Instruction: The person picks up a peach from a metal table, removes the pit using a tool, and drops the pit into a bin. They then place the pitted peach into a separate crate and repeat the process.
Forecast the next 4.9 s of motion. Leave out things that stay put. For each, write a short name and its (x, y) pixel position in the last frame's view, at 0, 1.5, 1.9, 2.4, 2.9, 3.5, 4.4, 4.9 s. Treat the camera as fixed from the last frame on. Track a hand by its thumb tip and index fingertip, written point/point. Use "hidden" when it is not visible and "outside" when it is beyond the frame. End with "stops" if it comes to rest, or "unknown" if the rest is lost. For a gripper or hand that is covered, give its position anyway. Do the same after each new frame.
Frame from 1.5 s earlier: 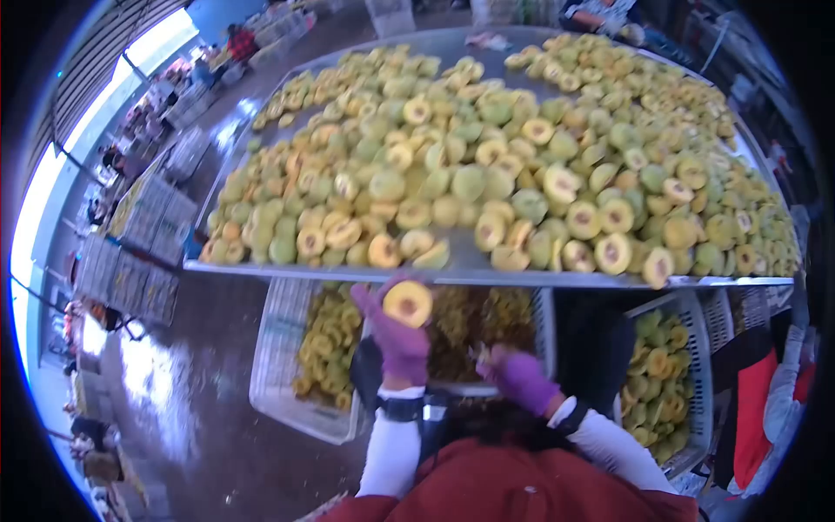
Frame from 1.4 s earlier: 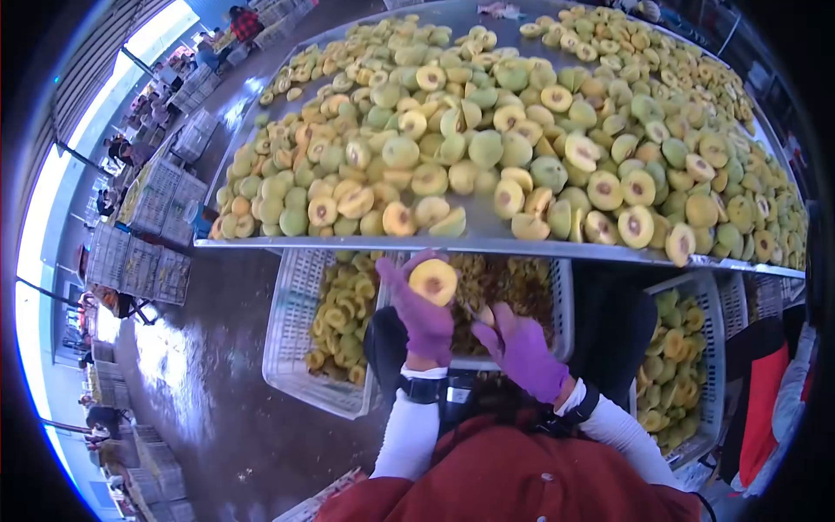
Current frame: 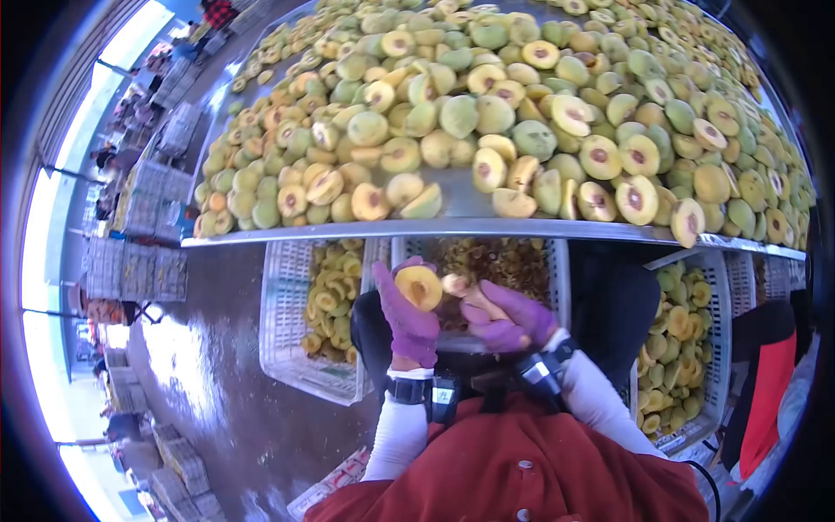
pitting tool with metal loop: (472, 296) hidden (517, 281) (485, 287) (466, 303) (460, 305) (471, 313) (466, 318)
yellow peach half: hidden hidden (440, 237) (444, 289) (453, 292) (444, 291) (459, 295) (459, 297)
left hand: (406, 279)/(413, 259) (478, 201)/(473, 166) (445, 229)/(431, 205) (393, 286)/(433, 257) (401, 268)/(457, 265) (388, 276)/(437, 250) (425, 287)/(449, 266) (449, 283)/(457, 272)
right hand: (476, 292)/(483, 325) (506, 354)/(511, 339) (499, 291)/(491, 298) (471, 300)/(483, 298) (458, 320)/(481, 315) (449, 325)/(466, 310) (464, 328)/(483, 291) (473, 316)/(467, 337)

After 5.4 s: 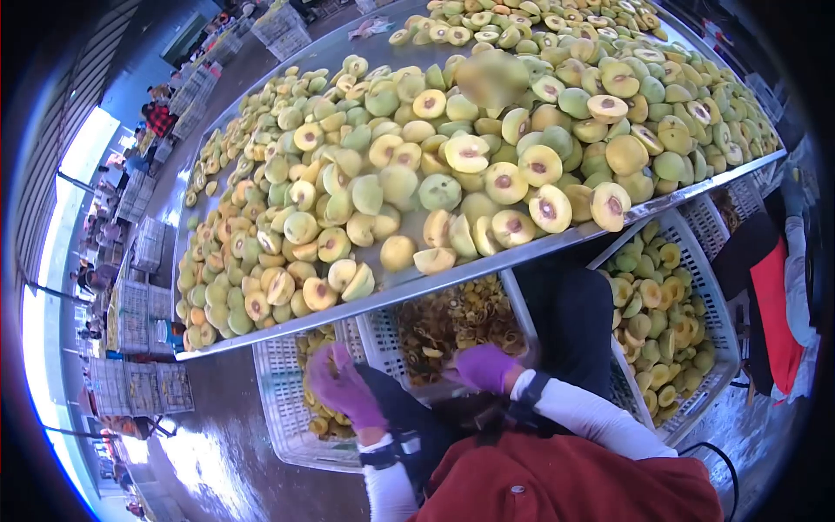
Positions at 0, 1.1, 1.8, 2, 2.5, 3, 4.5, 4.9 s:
pitting tool with metal loop: (455, 360) (416, 365) (416, 359) (417, 363) (423, 372) (447, 356) (480, 341) (432, 322)
yellow peach half: hidden (440, 251) (440, 251) (440, 251) (440, 251) (440, 251) (445, 238) (407, 297)
left hand: (338, 346)/(335, 351) (340, 352)/(373, 323) (350, 337)/(398, 327) (378, 340)/(395, 328) (404, 340)/(406, 338) (321, 308)/(305, 308) (456, 245)/(436, 234) (409, 303)/(388, 269)
right hand: (441, 376)/(447, 379) (417, 384)/(439, 372) (414, 372)/(432, 361) (413, 380)/(422, 374) (418, 380)/(431, 392) (443, 363)/(455, 362) (474, 355)/(490, 348) (432, 342)/(447, 333)

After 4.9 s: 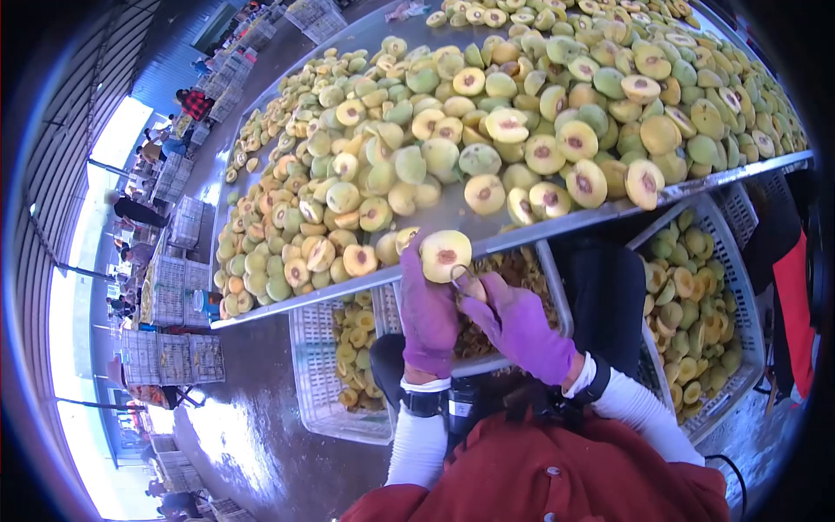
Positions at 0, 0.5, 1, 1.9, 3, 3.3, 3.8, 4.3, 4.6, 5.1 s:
pitting tool with metal loop: (468, 284) (460, 326) (452, 325) hidden (451, 289) (486, 314) (442, 319) (451, 315) (455, 321) (461, 328)
yellow peach half: (445, 256) (445, 315) (438, 310) (352, 308) hidden hidden hidden hidden hidden hidden
yellow peach half: (484, 193) (484, 193) (484, 193) (484, 193) (441, 290) (416, 286) (426, 311) (435, 308) (440, 315) (450, 320)
left hand: (447, 263)/(428, 231) (427, 303)/(429, 283) (439, 304)/(433, 293) (371, 300)/(350, 293) (396, 271)/(437, 253) (370, 278)/(409, 257) (430, 317)/(389, 278) (402, 287)/(429, 282) (414, 284)/(441, 293) (436, 307)/(444, 300)
right hand: (467, 304)/(482, 297) (456, 342)/(471, 324) (445, 334)/(453, 346) (478, 341)/(490, 343) (452, 293)/(452, 274) (470, 334)/(479, 311) (436, 336)/(457, 318) (444, 329)/(459, 315) (449, 332)/(459, 325) (454, 340)/(465, 350)

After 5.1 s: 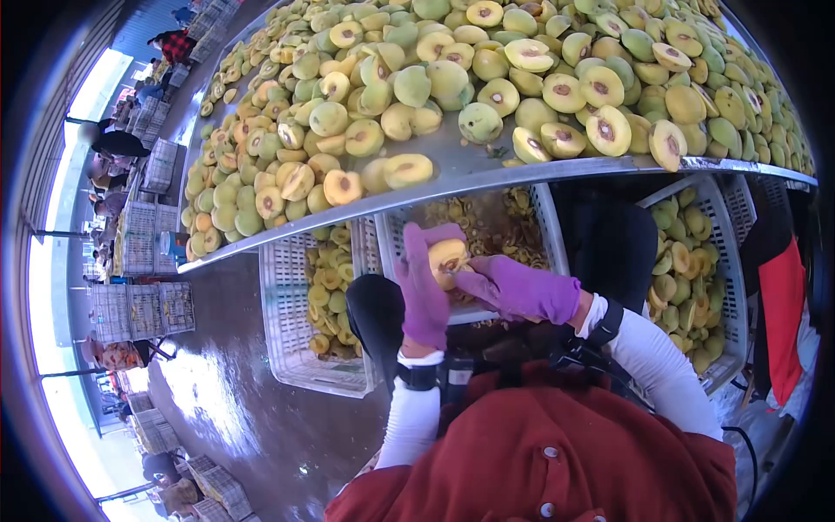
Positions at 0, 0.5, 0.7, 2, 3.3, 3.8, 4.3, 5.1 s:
pitting tool with metal loop: (463, 269) (485, 302) (487, 289) hidden (491, 282) (463, 281) (474, 257) (455, 243)
left hand: (434, 243)/(442, 236) (449, 243)/(455, 242) (448, 241)/(455, 241) (412, 128)/(390, 108) (447, 238)/(443, 229) (428, 248)/(427, 238) (375, 174)/(333, 162) (382, 193)/(418, 174)
right hand: (456, 281)/(465, 295) (464, 283)/(482, 311) (468, 273)/(485, 307) (484, 297)/(507, 296) (473, 262)/(487, 299) (459, 264)/(464, 293) (464, 271)/(478, 274) (456, 262)/(468, 249)

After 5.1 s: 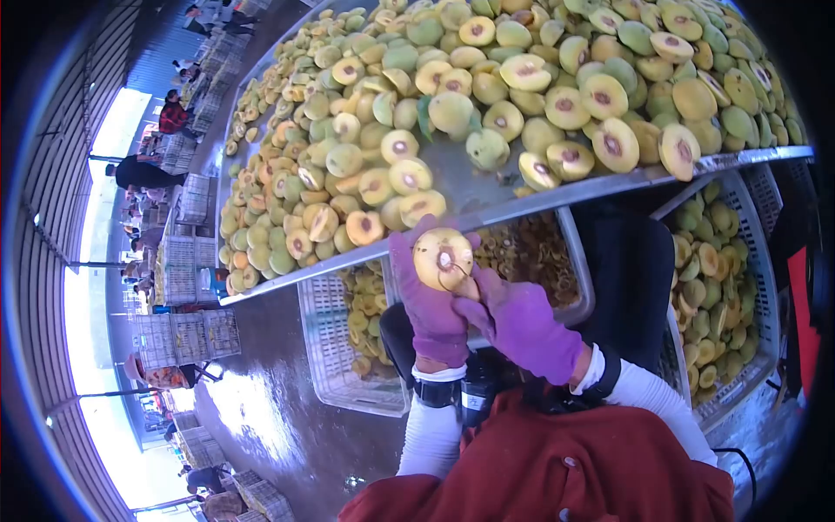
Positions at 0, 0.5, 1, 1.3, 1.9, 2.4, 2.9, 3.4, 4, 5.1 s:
pitting tool with metal loop: (463, 284) (462, 297) (463, 281) (469, 293) (492, 273) (490, 284) (522, 277) (466, 285) (481, 283) (483, 334)
yellow peach half: (442, 257) (444, 284) (445, 273) (451, 279) (459, 279) hidden hidden hidden hidden hidden
yellow peach half: hidden hidden hidden hidden hidden hidden (424, 198) (447, 276) (455, 267) (466, 299)
left hand: (390, 245)/(425, 219) (426, 275)/(419, 248) (438, 264)/(440, 245) (435, 267)/(438, 252) (437, 268)/(441, 261) (402, 186)/(384, 182) (395, 182)/(433, 165) (443, 265)/(442, 241) (453, 257)/(453, 245) (459, 289)/(456, 278)
right hand: (464, 304)/(478, 288) (454, 317)/(468, 272) (460, 290)/(461, 293) (470, 298)/(474, 321) (502, 257)/(510, 295) (483, 295)/(495, 288) (523, 291)/(535, 284) (460, 300)/(473, 279) (473, 288)/(482, 302) (465, 315)/(480, 337)

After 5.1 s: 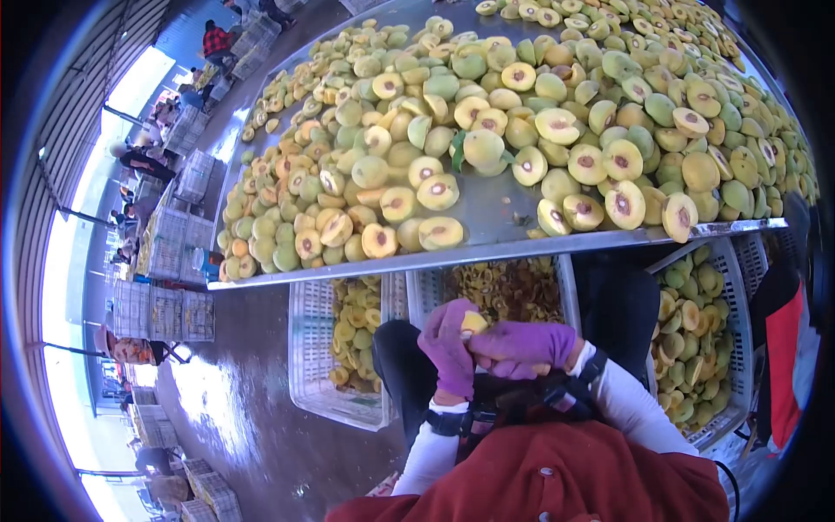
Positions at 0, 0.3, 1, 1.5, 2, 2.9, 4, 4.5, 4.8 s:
pitting tool with metal loop: (485, 358) (515, 366) (499, 327) (508, 305) (476, 338) (477, 302) (507, 323) (498, 304) hidden
yellow peach half: (437, 192) (437, 192) (439, 192) (443, 258) (464, 325) (461, 294) (497, 311) hidden hidden
left hand: (467, 313)/(465, 303) (476, 319)/(478, 313) (438, 197)/(409, 204) (396, 232)/(441, 218) (413, 309)/(462, 295) (442, 296)/(442, 274) (500, 324)/(492, 312) (325, 366)/(323, 371) (278, 327)/(275, 324)
right hand: (472, 338)/(482, 360) (482, 347)/(498, 372) (495, 334)/(505, 336) (502, 318)/(513, 314) (473, 350)/(495, 349) (468, 317)/(477, 321) (522, 322)/(526, 349) (492, 303)/(505, 316) (523, 301)/(531, 285)

